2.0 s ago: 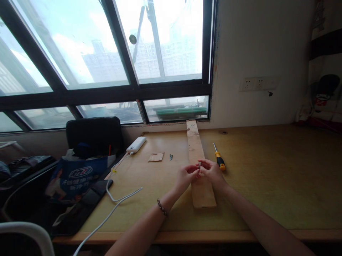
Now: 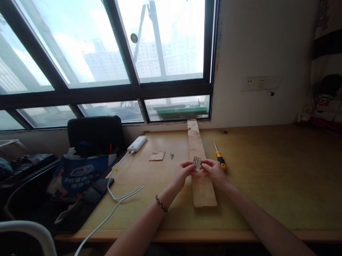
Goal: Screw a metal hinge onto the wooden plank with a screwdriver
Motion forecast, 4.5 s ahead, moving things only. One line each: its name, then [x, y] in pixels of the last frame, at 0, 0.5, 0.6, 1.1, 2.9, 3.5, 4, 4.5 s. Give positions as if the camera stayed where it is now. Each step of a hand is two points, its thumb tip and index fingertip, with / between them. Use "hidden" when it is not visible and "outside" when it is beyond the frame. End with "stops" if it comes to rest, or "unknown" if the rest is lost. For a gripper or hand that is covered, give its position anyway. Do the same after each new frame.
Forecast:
small metal hinge: [197, 163] [157, 155] stops
long wooden plank: [198, 156] [198, 156] [198, 156] [198, 156] [193, 156] [173, 155] stops
left hand: [195, 165]/[195, 164] [155, 156]/[155, 155] [155, 156]/[155, 155] [161, 154]/[157, 151] unknown
right hand: [202, 164]/[199, 162] [203, 162]/[201, 161] [203, 162]/[201, 161] [206, 162]/[206, 158] [199, 170]/[195, 163] [203, 166]/[201, 161] [219, 159]/[222, 157] [214, 158]/[217, 154]

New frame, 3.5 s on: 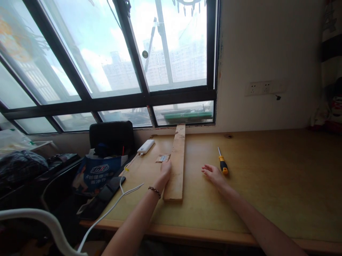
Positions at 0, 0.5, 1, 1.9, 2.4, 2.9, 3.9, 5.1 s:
yellow and black screwdriver: [222, 162] [221, 161] [216, 158] [189, 157] [192, 157] [188, 155] stops
left hand: [170, 160]/[172, 161] [177, 160]/[176, 159] [221, 171]/[218, 164] [192, 163]/[188, 161] [194, 162]/[195, 162] [190, 161]/[191, 160] [217, 161]/[223, 166] [216, 162]/[224, 166]
right hand: [204, 169]/[203, 164] [221, 163]/[224, 162] [216, 162]/[219, 158] [210, 163]/[209, 161] [210, 163]/[210, 160] [211, 163]/[210, 161] [214, 159]/[216, 171] [212, 161]/[212, 175]

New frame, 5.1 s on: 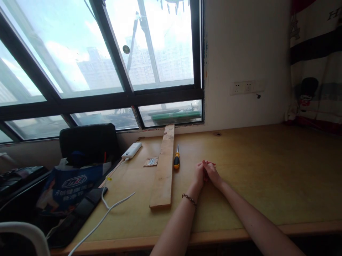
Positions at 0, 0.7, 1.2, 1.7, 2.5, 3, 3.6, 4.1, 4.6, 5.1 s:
left hand: [207, 161]/[214, 165] [207, 162]/[214, 165] [207, 162]/[214, 165] [207, 162]/[214, 164] [206, 162]/[213, 164] [207, 162]/[213, 164] [207, 162]/[213, 164] [207, 162]/[212, 167] [186, 161]/[185, 156] [183, 163]/[184, 157]

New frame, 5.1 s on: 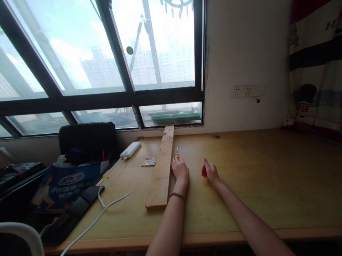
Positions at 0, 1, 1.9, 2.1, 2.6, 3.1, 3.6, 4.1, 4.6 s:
yellow and black screwdriver: [177, 156] [179, 155] [217, 155] [224, 158] [230, 161] [230, 161] [229, 161] [229, 161] [228, 164]
left hand: [181, 163]/[182, 158] [182, 164]/[182, 156] [210, 168]/[211, 172] [211, 168]/[211, 173] [214, 169]/[213, 179] [210, 169]/[210, 175] [212, 171]/[212, 176] stops
right hand: [205, 159]/[202, 172] [204, 159]/[202, 171] [215, 158]/[217, 160] [222, 160]/[224, 161] [230, 164]/[231, 164] [230, 166]/[231, 164] [231, 166]/[231, 164] [228, 165]/[231, 163] [226, 158]/[231, 156]

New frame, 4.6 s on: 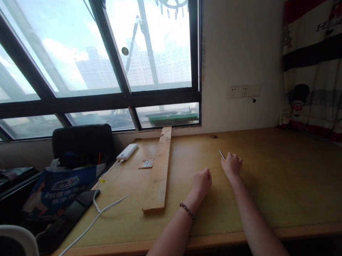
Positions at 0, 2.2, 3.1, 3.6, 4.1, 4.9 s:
long wooden plank: [161, 164] [167, 163] [199, 162] stops
left hand: [209, 173]/[209, 177] [162, 166]/[159, 164] [194, 165]/[191, 164] stops
right hand: [224, 158]/[228, 156] [173, 168]/[172, 171] [204, 162]/[204, 167] [204, 160]/[200, 164] unknown

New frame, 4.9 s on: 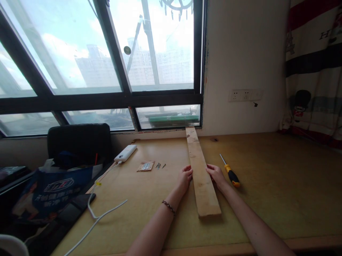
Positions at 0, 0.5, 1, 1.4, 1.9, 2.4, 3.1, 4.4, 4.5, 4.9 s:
small metal screw: [164, 166] [164, 166] [164, 166] [164, 166] [164, 166] [164, 166] [164, 166] [181, 163] [188, 168] hidden
left hand: [194, 171]/[193, 166] [194, 170]/[193, 166] [194, 170]/[194, 166] [190, 167]/[192, 167] [172, 161]/[171, 168] [159, 166]/[159, 166] [163, 167]/[161, 168] [181, 166]/[181, 169] [188, 170]/[188, 172] [198, 178]/[198, 179]
right hand: [205, 169]/[203, 165] [205, 169]/[203, 165] [206, 168]/[204, 165] [209, 165]/[208, 164] [211, 164]/[214, 174] [209, 165]/[212, 176] [211, 165]/[214, 173] [213, 163]/[213, 161] [203, 168]/[202, 166] [198, 175]/[198, 174]

